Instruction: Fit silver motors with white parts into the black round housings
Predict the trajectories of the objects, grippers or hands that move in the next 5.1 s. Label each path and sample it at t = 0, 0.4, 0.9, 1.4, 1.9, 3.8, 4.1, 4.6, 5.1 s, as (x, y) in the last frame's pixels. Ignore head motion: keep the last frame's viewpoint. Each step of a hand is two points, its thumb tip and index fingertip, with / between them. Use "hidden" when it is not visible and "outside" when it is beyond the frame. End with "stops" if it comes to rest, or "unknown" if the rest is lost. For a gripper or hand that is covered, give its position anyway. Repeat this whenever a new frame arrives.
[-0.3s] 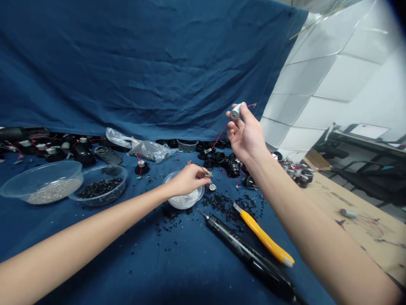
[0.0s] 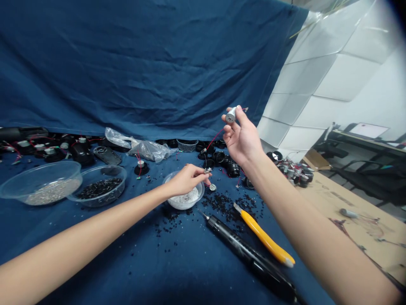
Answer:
silver motor with red and black wires: (232, 115) (199, 134) (233, 102) (213, 132) (226, 133) (251, 261) (193, 282) (179, 281) (178, 284)
left hand: (211, 176)/(211, 184) (215, 180)/(215, 175) (212, 188)/(206, 156) (210, 184)/(205, 155) (195, 171)/(195, 158) (181, 277)/(178, 274) (176, 278)/(172, 278) (173, 286)/(187, 254) (167, 288)/(181, 265)
right hand: (236, 105)/(227, 108) (202, 123)/(200, 126) (238, 90)/(233, 92) (211, 124)/(211, 124) (223, 126)/(223, 126) (236, 267)/(249, 240) (181, 295)/(187, 271) (175, 293)/(177, 271) (175, 295)/(177, 274)

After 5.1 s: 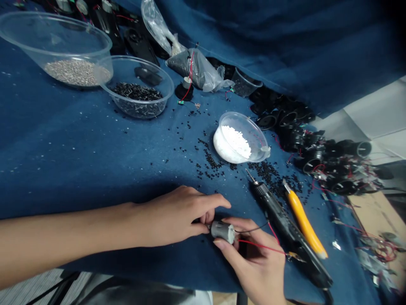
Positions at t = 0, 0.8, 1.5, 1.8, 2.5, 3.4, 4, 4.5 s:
silver motor with red and black wires: (222, 231) (219, 228) (217, 225) (217, 226) (217, 226) (214, 220) hidden hidden
left hand: (210, 230)/(228, 216) (206, 223)/(226, 211) (205, 223)/(220, 210) (206, 224)/(216, 211) (203, 222)/(213, 216) (212, 228)/(207, 217) (194, 215)/(197, 206) (200, 218)/(202, 210)
right hand: (215, 237)/(221, 222) (210, 231)/(214, 232) (209, 226)/(209, 232) (209, 225)/(211, 234) (206, 224)/(211, 234) (212, 221)/(217, 214) (212, 227)/(210, 212) (211, 227)/(215, 213)

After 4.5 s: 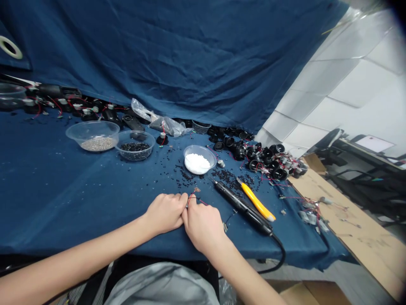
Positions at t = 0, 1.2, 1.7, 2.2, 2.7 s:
silver motor with red and black wires: hidden (192, 205) (212, 200) (226, 209) (232, 207)
small white plastic gear: hidden hidden (203, 204) (217, 211) (222, 206)
left hand: (182, 208)/(184, 205) (185, 206)/(181, 205) (199, 215)/(193, 212) (223, 211)/(221, 230) (208, 202)/(200, 213)
right hand: (186, 207)/(190, 202) (188, 207)/(191, 208) (214, 196)/(213, 221) (229, 208)/(219, 222) (239, 204)/(224, 214)

